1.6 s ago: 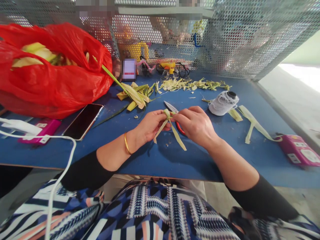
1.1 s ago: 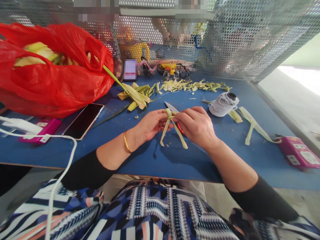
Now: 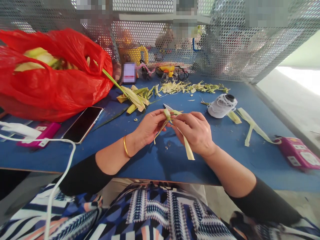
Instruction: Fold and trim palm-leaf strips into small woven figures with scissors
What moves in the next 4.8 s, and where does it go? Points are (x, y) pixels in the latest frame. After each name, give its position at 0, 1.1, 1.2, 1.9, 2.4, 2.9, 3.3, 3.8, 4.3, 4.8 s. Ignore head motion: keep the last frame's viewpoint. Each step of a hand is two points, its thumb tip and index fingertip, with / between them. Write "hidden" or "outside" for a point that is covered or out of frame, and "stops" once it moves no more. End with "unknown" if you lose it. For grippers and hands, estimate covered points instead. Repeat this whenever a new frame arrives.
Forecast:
woven palm-leaf strip figure: (167, 115) (172, 120) (173, 121) (174, 119) (175, 120) (175, 121) (176, 120) (173, 118) (172, 120) (175, 118)
left hand: (172, 114)/(173, 114) (179, 120)/(176, 123) (178, 120)/(176, 123) (178, 125)/(178, 124) (180, 126)/(175, 120) (180, 125)/(175, 121) (178, 125)/(176, 120) (176, 122)/(175, 119) (176, 123)/(174, 123) (178, 122)/(174, 118)
right hand: (172, 125)/(171, 126) (178, 118)/(178, 122) (177, 118)/(179, 122) (177, 120)/(178, 121) (178, 118)/(185, 127) (178, 118)/(184, 129) (179, 119)/(184, 126) (181, 120)/(178, 120) (194, 105)/(191, 111) (181, 120)/(184, 125)

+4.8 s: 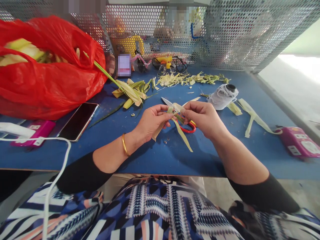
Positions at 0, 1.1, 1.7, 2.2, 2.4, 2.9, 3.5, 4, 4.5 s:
woven palm-leaf strip figure: (173, 111) (174, 113) (173, 113) (174, 114) (174, 114) (174, 114) (175, 115) (176, 120) (177, 126)
left hand: (176, 115)/(172, 112) (178, 115)/(171, 111) (177, 116)/(172, 111) (178, 120)/(173, 114) (178, 120)/(173, 114) (177, 117)/(172, 113) (180, 120)/(174, 114) (182, 126)/(176, 118) (179, 131)/(175, 122)
right hand: (180, 113)/(183, 118) (179, 117)/(183, 122) (178, 114)/(181, 118) (172, 114)/(180, 112) (173, 114)/(180, 112) (174, 113)/(180, 112) (177, 114)/(180, 117) (178, 112)/(179, 115) (174, 120)/(177, 123)

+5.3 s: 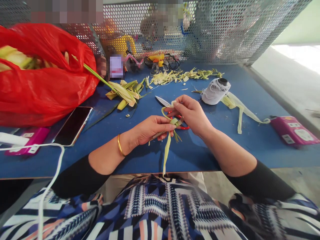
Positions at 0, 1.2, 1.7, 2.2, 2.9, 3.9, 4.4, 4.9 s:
woven palm-leaf strip figure: (174, 123) (162, 106) (160, 106) (162, 110) (163, 109) (168, 119) (171, 128) (168, 122)
left hand: (180, 130)/(175, 132) (167, 114)/(168, 109) (167, 112)/(166, 110) (166, 112)/(167, 111) (167, 113)/(167, 110) (171, 118)/(172, 120) (176, 126)/(172, 130) (174, 119)/(174, 125)
right hand: (170, 102)/(175, 106) (163, 123)/(159, 123) (161, 122)/(163, 127) (162, 136)/(165, 140) (174, 107)/(175, 112) (168, 106)/(174, 113) (151, 117)/(157, 116) (149, 106)/(161, 107)

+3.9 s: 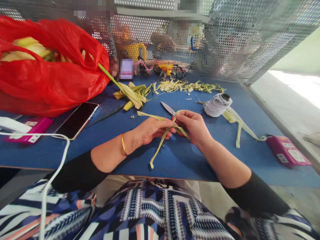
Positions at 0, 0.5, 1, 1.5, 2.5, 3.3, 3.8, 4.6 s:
woven palm-leaf strip figure: (173, 125) (174, 134) (173, 128) (170, 121) (161, 103) (162, 105) (163, 107) (164, 111)
left hand: (175, 125)/(176, 126) (179, 133)/(176, 136) (178, 126)/(178, 131) (175, 117)/(175, 121) (167, 107)/(168, 103) (168, 107)/(168, 105) (166, 105)/(170, 105) (167, 107)/(167, 112)
right hand: (174, 113)/(179, 120) (157, 122)/(163, 121) (158, 111)/(168, 113) (176, 95)/(180, 103) (161, 114)/(164, 121) (168, 111)/(171, 119) (172, 108)/(166, 110) (174, 107)/(172, 112)

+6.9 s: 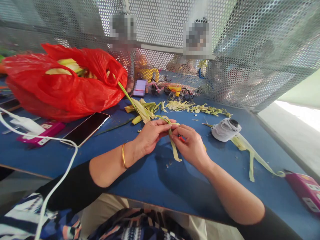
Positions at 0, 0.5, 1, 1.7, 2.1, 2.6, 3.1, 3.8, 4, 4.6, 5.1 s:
woven palm-leaf strip figure: (169, 123) (170, 122) (171, 125) (175, 132) (172, 125) (175, 140) (180, 136) (172, 127) stops
left hand: (175, 126)/(177, 123) (174, 125)/(173, 124) (176, 130)/(174, 131) (178, 129)/(178, 134) (175, 130)/(176, 129) (181, 144)/(180, 147) (184, 138)/(183, 140) (176, 129)/(175, 128) (176, 129)/(175, 128) (176, 127)/(172, 129) (170, 120)/(175, 126)
right hand: (171, 134)/(172, 142) (178, 127)/(174, 129) (175, 126)/(175, 133) (182, 120)/(183, 127) (177, 130)/(180, 137) (172, 132)/(174, 135) (181, 125)/(180, 130) (171, 137)/(175, 145) (170, 137)/(176, 146) (176, 131)/(177, 137) (179, 130)/(180, 136)

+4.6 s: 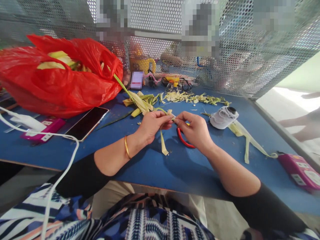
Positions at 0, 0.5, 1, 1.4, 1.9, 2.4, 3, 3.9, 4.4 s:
woven palm-leaf strip figure: (170, 115) (169, 116) (175, 120) (178, 125) (178, 130) (165, 117) (167, 117) (174, 118) (165, 114)
left hand: (175, 116)/(171, 119) (169, 110)/(173, 116) (180, 123)/(178, 128) (176, 126)/(176, 132) (181, 137)/(177, 145) (168, 114)/(172, 116) (170, 115)/(174, 117) (179, 122)/(180, 122) (168, 114)/(166, 112)
right hand: (175, 120)/(176, 126) (178, 119)/(179, 125) (176, 115)/(176, 121) (189, 105)/(189, 109) (170, 119)/(173, 128) (170, 128)/(167, 130) (164, 133)/(160, 137) (178, 115)/(182, 122) (170, 122)/(172, 118)

